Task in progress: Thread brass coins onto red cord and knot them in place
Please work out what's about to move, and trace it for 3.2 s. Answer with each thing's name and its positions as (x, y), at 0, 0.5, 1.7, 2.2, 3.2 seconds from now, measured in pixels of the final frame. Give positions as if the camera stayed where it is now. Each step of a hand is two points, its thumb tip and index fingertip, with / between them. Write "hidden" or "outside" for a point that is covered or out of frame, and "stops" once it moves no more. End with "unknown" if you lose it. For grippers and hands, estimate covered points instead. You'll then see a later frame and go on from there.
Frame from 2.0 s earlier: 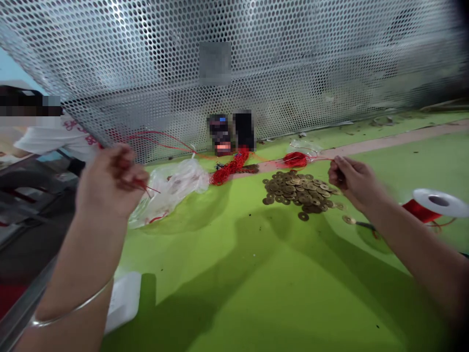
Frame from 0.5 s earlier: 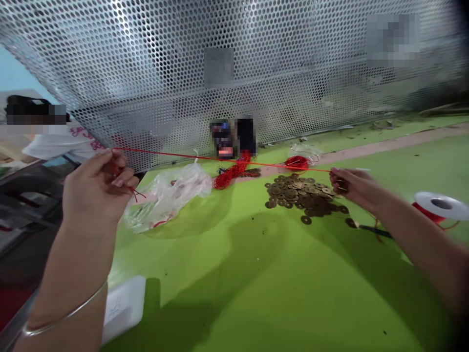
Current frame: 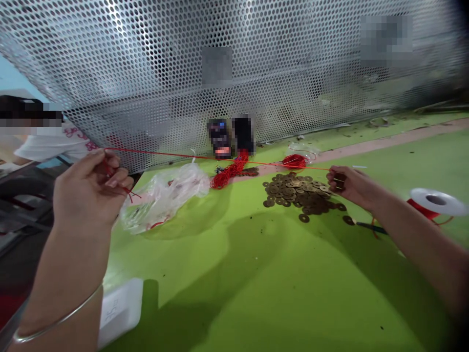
length of red cord: (220, 159) (231, 168) (256, 224) (263, 198) (263, 168)
left hand: (111, 157)/(107, 157) (132, 163)/(129, 165) (270, 226)/(267, 235) (251, 203)/(248, 216) (190, 174)/(184, 191)
right hand: (328, 170)/(332, 173) (333, 164)/(337, 172) (292, 201)/(297, 212) (327, 162)/(328, 171) (341, 158)/(345, 166)

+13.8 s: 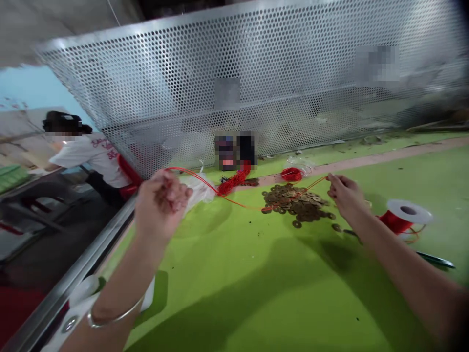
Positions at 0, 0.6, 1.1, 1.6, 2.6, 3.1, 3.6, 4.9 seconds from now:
length of red cord: (238, 203) (279, 229) (269, 234) (270, 234) (270, 239) (271, 240) (268, 235) (267, 242)
left hand: (165, 175)/(168, 182) (273, 239)/(275, 246) (267, 233)/(274, 240) (267, 233)/(274, 241) (268, 234)/(276, 241) (269, 235)/(278, 241) (268, 231)/(276, 236) (268, 231)/(276, 239)
right hand: (324, 173)/(326, 181) (283, 202)/(284, 209) unknown

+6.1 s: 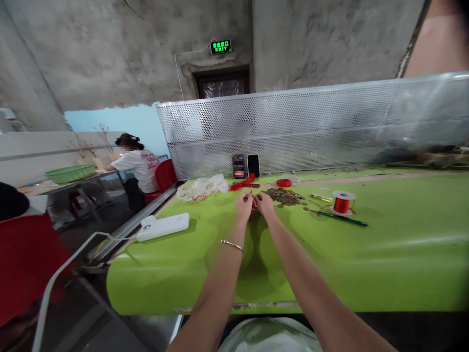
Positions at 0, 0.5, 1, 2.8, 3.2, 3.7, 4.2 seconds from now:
length of red cord: (254, 200) (255, 202) (258, 201) (255, 203) (262, 207) stops
left hand: (251, 195)/(255, 197) (251, 195)/(255, 197) (256, 196)/(260, 198) (202, 200)/(203, 203) (224, 200)/(227, 202) (216, 199)/(220, 200) (217, 198)/(221, 200)
right hand: (253, 196)/(252, 200) (253, 196)/(252, 200) (256, 196)/(255, 199) (316, 180)/(314, 188) (310, 178)/(311, 189) (305, 179)/(308, 190) (302, 178)/(305, 189)

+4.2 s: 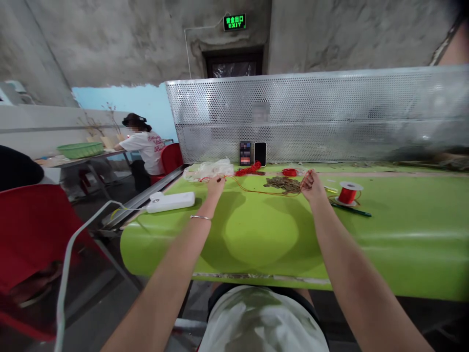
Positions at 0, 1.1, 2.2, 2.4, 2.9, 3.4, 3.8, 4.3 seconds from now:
left hand: (222, 180)/(226, 183) (220, 179)/(225, 181) (222, 180)/(225, 182) (222, 181)/(225, 182) (222, 180)/(225, 183) (222, 181)/(225, 183) (223, 181)/(225, 183) (217, 176)/(214, 172)

